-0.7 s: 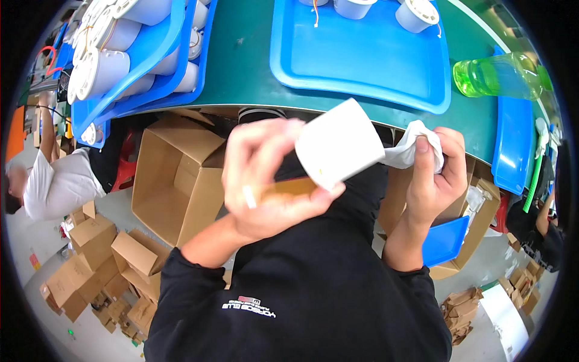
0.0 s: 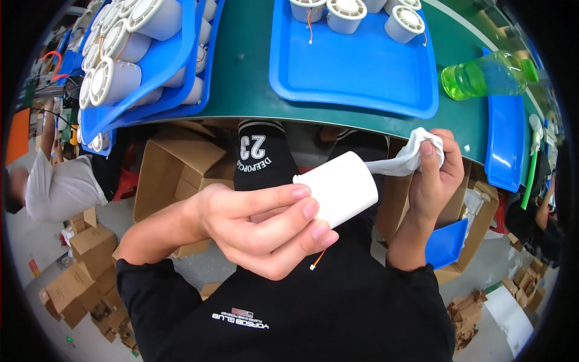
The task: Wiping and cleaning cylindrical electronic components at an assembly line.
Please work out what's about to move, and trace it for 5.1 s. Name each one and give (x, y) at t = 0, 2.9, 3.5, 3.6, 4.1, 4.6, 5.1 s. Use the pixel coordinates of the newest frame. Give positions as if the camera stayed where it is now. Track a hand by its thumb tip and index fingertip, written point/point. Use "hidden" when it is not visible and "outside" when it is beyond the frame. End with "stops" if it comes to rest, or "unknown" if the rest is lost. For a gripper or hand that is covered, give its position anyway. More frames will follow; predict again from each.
white cleaning cloth: (416, 152) (260, 46) (325, 117) (327, 125) (355, 114) (397, 116) (358, 92)
white cylindrical component with wires: (337, 189) (373, 19) stops
white cylindrical component with wires: hidden (254, 72) (321, 133) (325, 149) (328, 142) (315, 75) (317, 92)
left hand: (323, 223)/(315, 226) (271, 97)/(262, 17) (317, 153)/(322, 114) (314, 166)/(323, 125) (308, 180)/(313, 106) (312, 108)/(290, 63) (312, 115)/(309, 83)
right hand: (422, 144)/(426, 141) (309, 90)/(265, 34) (323, 162)/(319, 93) (317, 150)/(315, 103) (334, 100)/(311, 97) (368, 131)/(407, 69) (363, 104)/(367, 93)

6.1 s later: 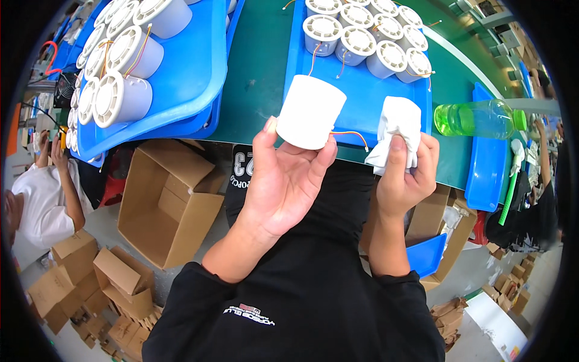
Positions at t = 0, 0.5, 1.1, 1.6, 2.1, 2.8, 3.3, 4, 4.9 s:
white cleaning cloth: (396, 131) (432, 154) (382, 199) (407, 149) (426, 127) (441, 156) (435, 155) (429, 158) (396, 151)
white cylindrical component with wires: (310, 112) (356, 147) (368, 168) (363, 168) (365, 168) (378, 109) (345, 69) (322, 71) (325, 65)
left hand: (265, 119)/(316, 116) (341, 177)/(323, 128) (336, 183)/(351, 172) (337, 182)/(352, 174) (336, 177)/(352, 178) (373, 147)/(350, 82) (303, 66)/(334, 67) (318, 86)/(317, 57) (122, 107)/(107, 64)
right hand: (393, 137)/(402, 131) (424, 161)/(433, 155) (377, 196)/(401, 187) (393, 165)/(416, 155) (427, 131)/(439, 126) (443, 159)/(446, 155) (439, 158)/(440, 153) (433, 163)/(435, 158) (402, 154)/(403, 149)

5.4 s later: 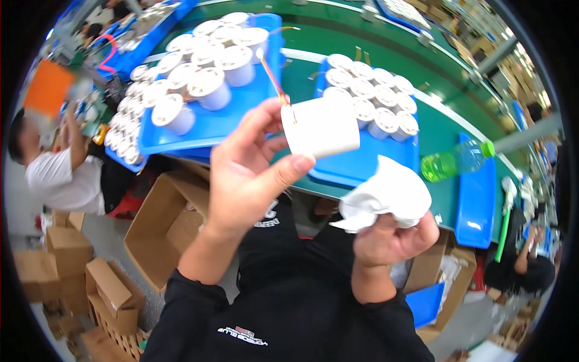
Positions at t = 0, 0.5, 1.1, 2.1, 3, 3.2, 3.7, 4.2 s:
white cleaning cloth: (387, 195) (364, 176) (373, 187) (396, 280) (379, 195) (340, 183) (350, 198) (372, 187)
white cylindrical component with wires: (321, 127) (341, 174) (350, 189) (321, 193) (336, 181) (329, 187) (338, 198) (339, 186)
left hand: (311, 160)/(289, 99) (344, 195)/(327, 151) (347, 213)/(335, 161) (306, 209)/(305, 169) (318, 185)/(326, 169) (322, 192)/(326, 173) (318, 192)/(336, 187) (308, 179)/(333, 177)
right hand: (373, 208)/(412, 203) (349, 195)/(377, 190) (391, 208)/(372, 173) (418, 282)/(405, 273) (384, 220)/(399, 193) (324, 209)/(331, 187) (336, 221)/(334, 215) (358, 199)/(361, 194)

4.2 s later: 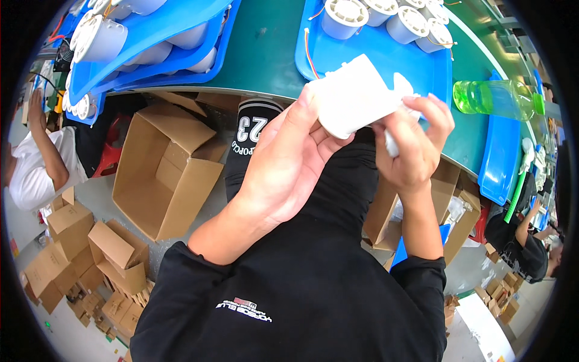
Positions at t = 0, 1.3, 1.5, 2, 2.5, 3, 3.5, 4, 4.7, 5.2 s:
white cleaning cloth: (401, 104) (425, 161) (421, 168) (367, 170) (434, 106) (444, 119) (433, 118) (426, 120) (417, 123) (432, 129)
white cylindrical component with wires: (353, 96) (375, 136) (371, 138) (362, 138) (360, 130) (357, 123) (331, 90) (309, 85) (231, 64) (312, 8)
left hand: (299, 84)/(342, 82) (357, 156)/(346, 103) (361, 176)/(346, 107) (346, 176)/(335, 111) (355, 169)/(337, 110) (352, 161)/(333, 104) (279, 90)/(334, 99) (260, 93)/(342, 97) (268, 69)/(295, 68) (304, 40)/(368, 20)
right hand: (378, 118)/(385, 111) (400, 150)/(403, 144) (397, 157)/(399, 146) (363, 182)/(370, 153) (435, 120)/(459, 112) (444, 137)/(473, 131) (437, 137)/(462, 127) (433, 138)/(452, 126) (427, 140)/(442, 128) (438, 144)/(458, 135)

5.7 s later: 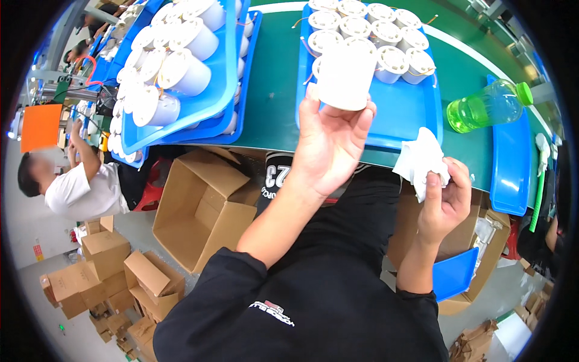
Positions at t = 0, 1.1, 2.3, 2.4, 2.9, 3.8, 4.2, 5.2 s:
white cleaning cloth: (422, 161) (421, 179) (407, 152) (443, 146) (371, 176) (382, 168) (388, 189) (432, 179)
white cylindrical component with wires: (346, 77) (363, 81) stops
white cylindrical component with wires: (185, 72) (185, 72) (181, 26) (262, 55) (363, 187) (361, 190) (364, 178) (359, 183)
left hand: (309, 84)/(359, 83) (358, 96)/(354, 56) (158, 61)/(162, 7) (232, 99)/(237, 15) (354, 199)/(371, 158) (353, 207)/(352, 175) (360, 199)/(353, 164) (350, 213)/(341, 162)
right hand: (429, 174)/(446, 161) (429, 191)/(443, 180) (418, 165)/(430, 151) (435, 175)/(455, 165) (382, 185)/(382, 155) (380, 185)/(365, 167) (380, 201)/(378, 182) (435, 187)/(442, 184)

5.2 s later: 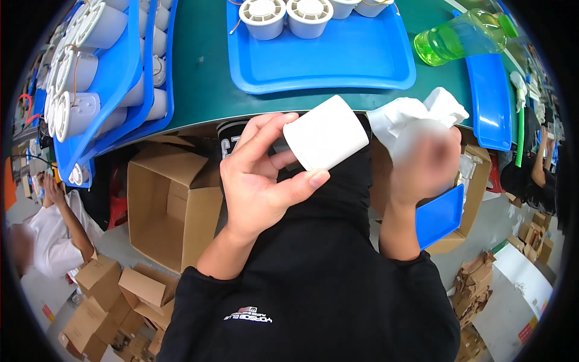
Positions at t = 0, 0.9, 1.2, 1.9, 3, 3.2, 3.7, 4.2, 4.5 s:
white cleaning cloth: (416, 118) (410, 127) (410, 142) (423, 147) (419, 146) (415, 142) (435, 139) (417, 135) (420, 135)
white cylindrical component with wires: (327, 135) (317, 125) (329, 135) (362, 166) (360, 207) (360, 215) (387, 152) (344, 23) (375, 17)
left hand: (323, 175)/(298, 113) (299, 152)/(302, 112) (327, 176)/(310, 118) (332, 184)/(342, 179) (332, 231)/(350, 247) (324, 215)/(351, 254) (361, 189)/(384, 202) (335, 31)/(352, 9) outside
right hand: (422, 127)/(429, 122) (420, 144)/(425, 131) (420, 159)/(420, 143) (427, 156)/(421, 141) (425, 143)/(423, 131) (423, 138)/(423, 123) (436, 140)/(435, 127) (431, 148)/(433, 123) (435, 144)/(436, 122)

